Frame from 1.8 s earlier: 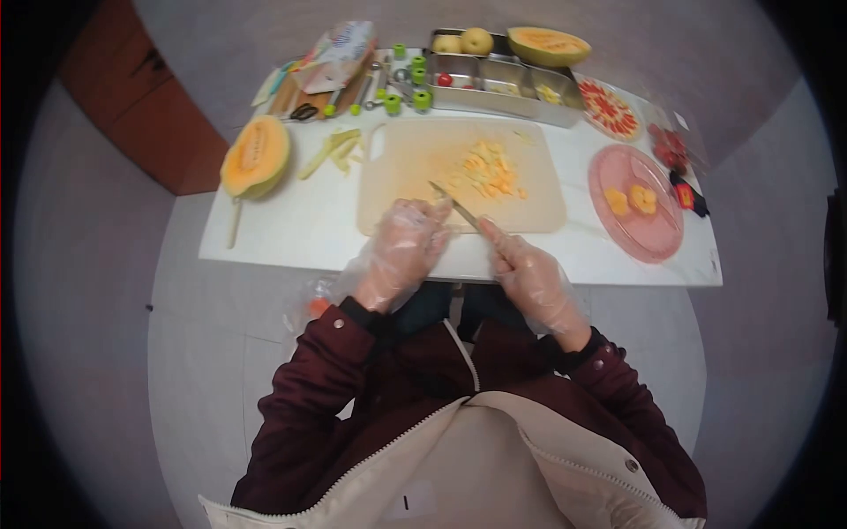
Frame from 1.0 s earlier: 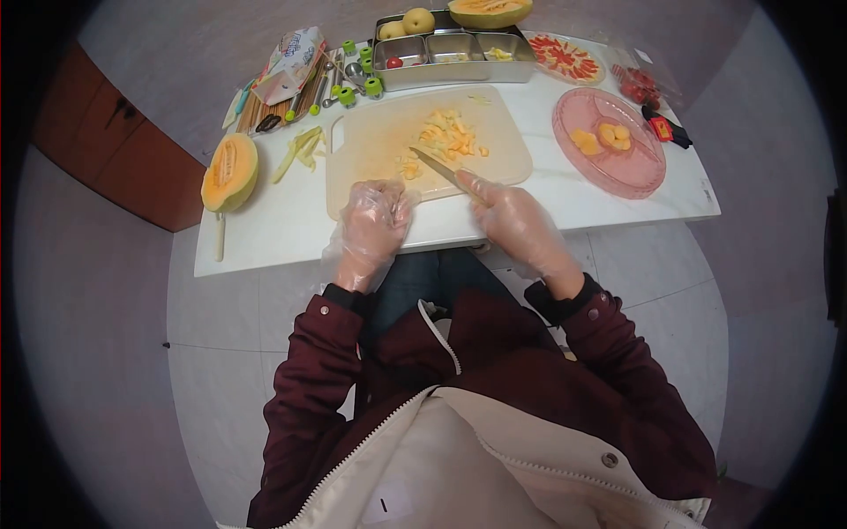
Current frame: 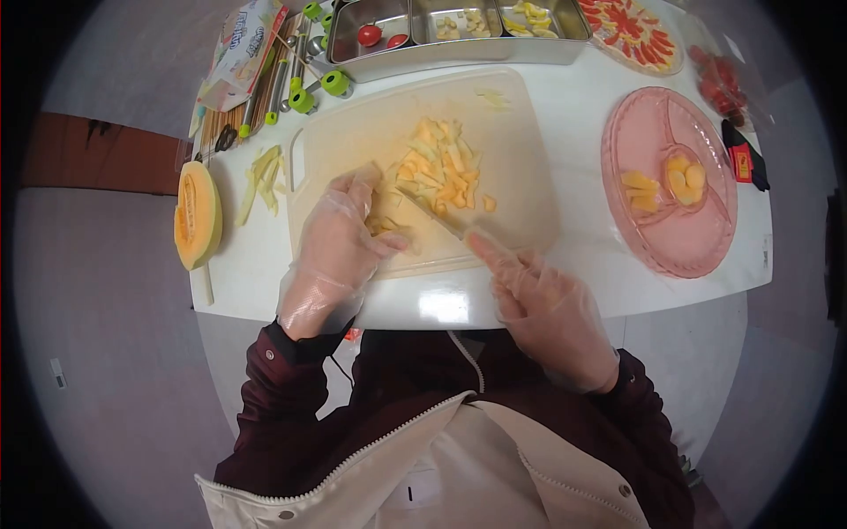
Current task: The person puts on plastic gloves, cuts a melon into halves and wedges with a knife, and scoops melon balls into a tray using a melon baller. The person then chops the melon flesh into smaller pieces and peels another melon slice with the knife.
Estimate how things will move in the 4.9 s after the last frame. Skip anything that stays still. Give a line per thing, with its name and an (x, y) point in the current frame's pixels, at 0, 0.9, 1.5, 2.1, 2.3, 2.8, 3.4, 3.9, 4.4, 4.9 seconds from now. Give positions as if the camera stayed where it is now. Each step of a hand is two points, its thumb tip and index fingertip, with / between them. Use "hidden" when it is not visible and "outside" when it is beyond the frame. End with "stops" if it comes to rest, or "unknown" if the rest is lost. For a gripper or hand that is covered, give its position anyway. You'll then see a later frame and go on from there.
knife with pale handle: (462, 234) (426, 261) (375, 241) (459, 208) (554, 199) (578, 194) stops
handful of diced melon: (384, 225) (382, 233) (356, 206) (343, 215) (326, 159) (453, 19) (474, 22) stops
left hand: (391, 244)/(374, 173) (383, 257)/(365, 215) (309, 201)/(329, 186) (295, 216)/(336, 196) (281, 138)/(317, 118) outside outside/(455, 1) (434, 127)/(474, 95) (402, 144)/(445, 97) (391, 153)/(418, 117)
right hand: (509, 291)/(480, 240) (462, 308)/(438, 251) (436, 313)/(385, 244) (514, 282)/(472, 232) (566, 261)/(566, 203) (578, 262)/(596, 205) (579, 264)/(594, 207) (581, 264)/(595, 203) stops

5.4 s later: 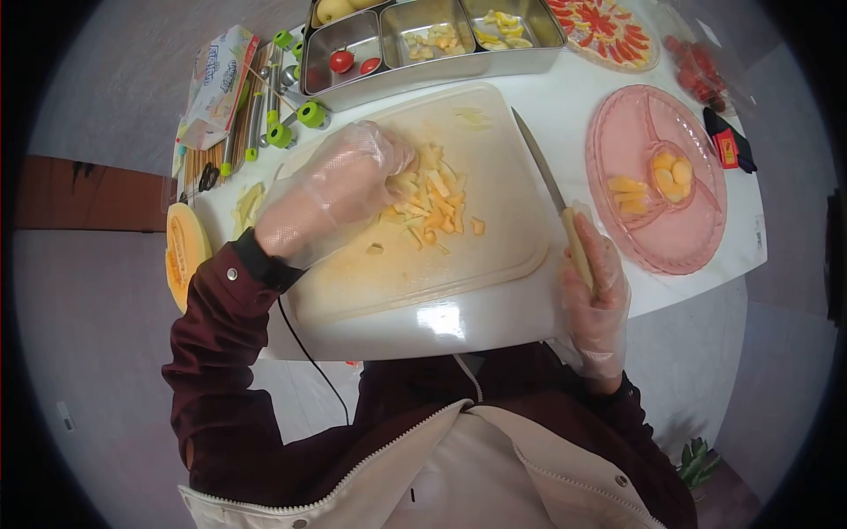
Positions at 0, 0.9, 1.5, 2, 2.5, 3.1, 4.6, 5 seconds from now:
knife with pale handle: (562, 209) (435, 274) (426, 290) (431, 287) (424, 293) (419, 298) (465, 294) (479, 283)
bunch of pale melon strips: (404, 165) (368, 262) (368, 261) (371, 263) (374, 270) (363, 270) (381, 261) (381, 261)
left hand: (391, 198)/(403, 168) (369, 281)/(348, 249) (367, 278)/(361, 270) (364, 287)/(359, 278) (363, 288)/(359, 276) (345, 296)/(339, 287) (400, 285)/(371, 228) (394, 272)/(389, 234)
right hand: (575, 277)/(577, 214) (482, 323)/(458, 267) (480, 343)/(443, 287) (477, 330)/(446, 279) (488, 346)/(440, 290) (490, 338)/(438, 293) (515, 341)/(484, 290) (524, 336)/(496, 283)

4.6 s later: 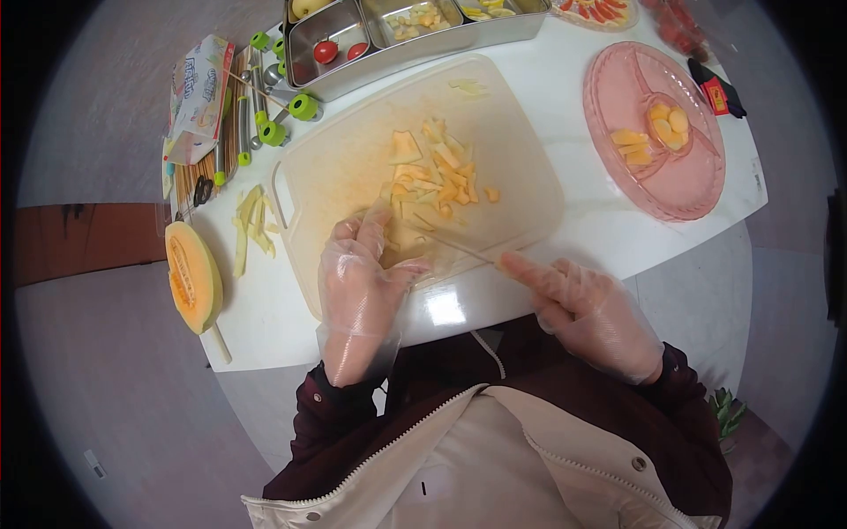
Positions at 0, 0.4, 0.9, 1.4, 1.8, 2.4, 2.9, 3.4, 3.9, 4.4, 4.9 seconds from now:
knife with pale handle: (491, 262) (503, 249) (501, 264) (486, 256) (478, 263) (479, 250) (462, 241) (476, 240) (477, 257) (470, 265) (442, 271)
bunch of pale melon strips: (402, 238) (402, 238) (402, 238) (402, 238) (402, 238) (402, 238) (402, 238) (402, 238) (394, 245) (390, 248) (381, 250)
left hand: (420, 265)/(382, 211) (412, 251)/(403, 213) (417, 277)/(387, 237) (414, 284)/(386, 249) (412, 279)/(373, 247) (429, 282)/(384, 218) (415, 282)/(366, 216) (412, 284)/(367, 219) (398, 277)/(373, 226) (402, 271)/(372, 224) (392, 263)/(370, 236)
right hand: (548, 304)/(511, 255) (555, 297)/(521, 245) (558, 312)/(519, 256) (550, 300)/(504, 251) (548, 303)/(499, 258) (537, 298)/(499, 244) (522, 289)/(480, 241) (530, 284)/(488, 238) (517, 292)/(494, 246) (511, 302)/(490, 257) (485, 308)/(458, 259)

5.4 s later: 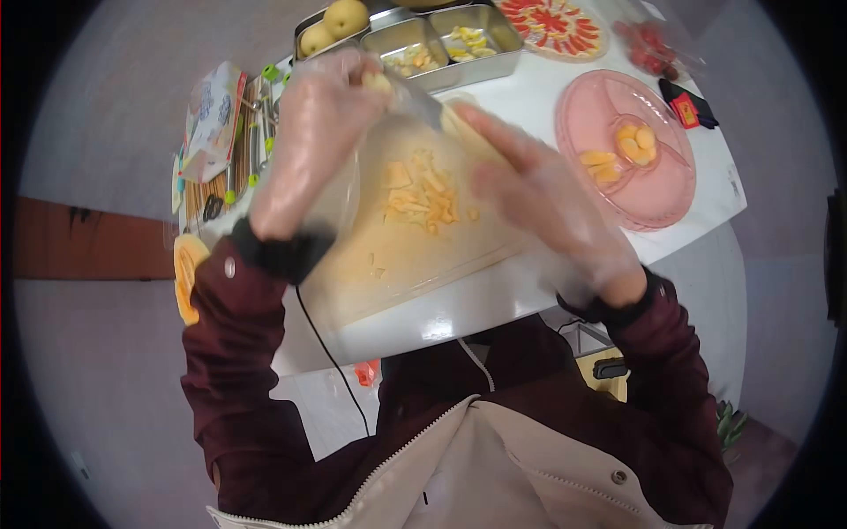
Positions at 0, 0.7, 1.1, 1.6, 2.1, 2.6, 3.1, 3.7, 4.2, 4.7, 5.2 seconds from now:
knife with pale handle: (439, 115) (466, 69) (491, 212) (477, 257) (548, 188) (553, 192) (546, 196) (545, 195) (556, 199) (498, 261) (463, 289)
bunch of pale melon strips: (377, 83) (408, 60) (408, 60) (408, 60) (408, 60) hidden hidden hidden hidden hidden hidden
small orange melon chunk: (472, 214) (472, 214) (472, 214) (472, 214) (472, 214) (472, 214) (472, 214) (472, 214) (431, 241) (391, 267) (394, 272)
left hand: (381, 93)/(374, 70) (391, 68)/(408, 49) (366, 109)/(364, 79) (384, 273)/(375, 238) (377, 258)/(376, 248) (398, 49)/(395, 44) (392, 47)/(394, 37) (415, 89)/(416, 73) (468, 235)/(479, 207) (398, 294)/(385, 257) (401, 314)/(382, 275)
right hand: (475, 173)/(461, 123) (479, 110)/(474, 73) (534, 256)/(509, 202) (517, 287)/(495, 247) (564, 239)/(558, 192) (561, 244)/(561, 193) (558, 249)/(559, 197) (560, 247)/(560, 197) (570, 246)/(565, 200) (537, 300)/(513, 254) (515, 320)/(475, 285)

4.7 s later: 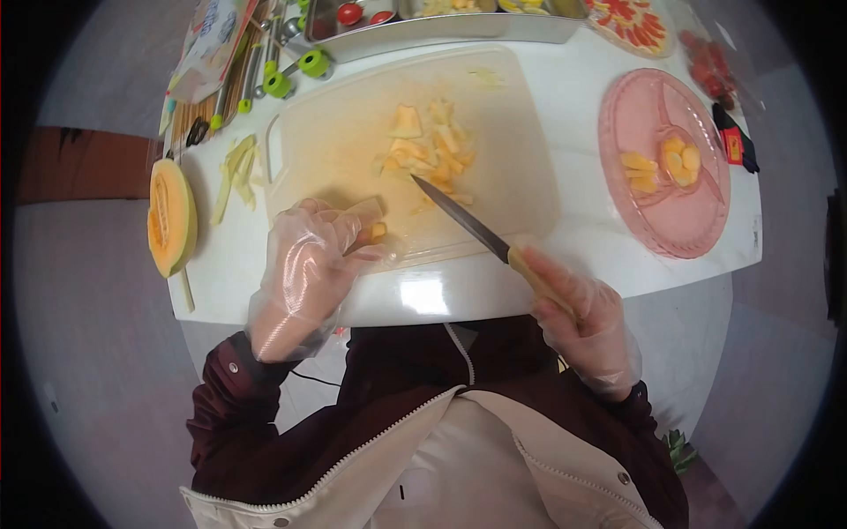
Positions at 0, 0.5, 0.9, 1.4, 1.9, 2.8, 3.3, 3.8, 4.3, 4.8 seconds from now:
knife with pale handle: (506, 253) (456, 276) (450, 275) (545, 251) (517, 247) (481, 256) (474, 265) (523, 273) (532, 273) (516, 273)
left hand: (380, 263)/(372, 217) (379, 287)/(365, 238) (377, 283)/(361, 235) (386, 275)/(366, 222) (429, 262)/(420, 191) (399, 272)/(378, 216) (394, 260)/(385, 212) (404, 259)/(399, 202) (421, 268)/(418, 221) (419, 274)/(414, 222)
right hand: (539, 308)/(526, 250) (508, 324)/(472, 276) (509, 328)/(464, 272) (576, 303)/(562, 253) (558, 303)/(533, 255) (538, 316)/(497, 260) (520, 312)/(492, 265) (557, 310)/(544, 276) (577, 318)/(551, 272) (559, 321)/(533, 280)

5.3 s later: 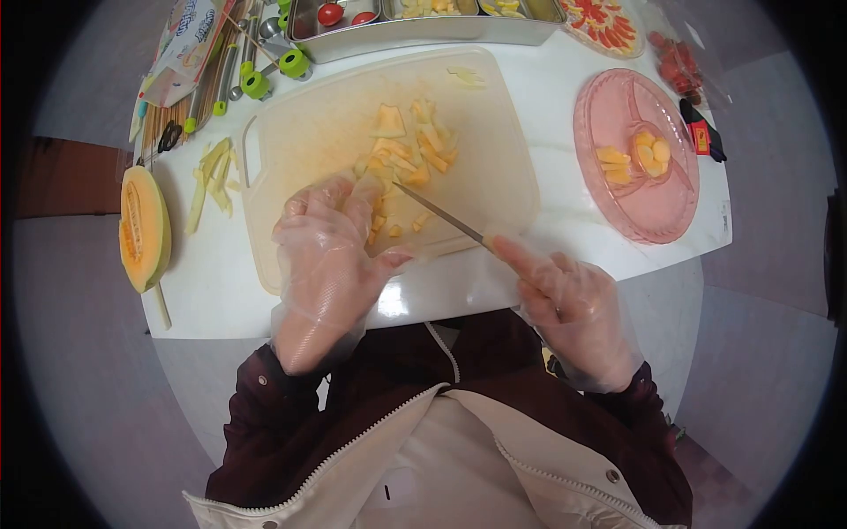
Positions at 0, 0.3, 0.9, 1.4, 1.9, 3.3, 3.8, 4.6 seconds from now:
knife with pale handle: (482, 241) (471, 236) (479, 246) (453, 252) (448, 248) (486, 242) (471, 234) (463, 237)
left hand: (398, 254)/(371, 191) (400, 258)/(371, 196) (390, 262)/(362, 198) (384, 269)/(354, 216) (381, 266)/(343, 213) (400, 264)/(371, 190) (401, 269)/(371, 197) (392, 268)/(360, 193)
right hand: (529, 294)/(500, 237) (525, 284)/(490, 233) (528, 295)/(499, 244) (521, 295)/(476, 253) (514, 292)/(472, 244) (542, 289)/(511, 250) (529, 282)/(491, 232) (527, 281)/(488, 238)

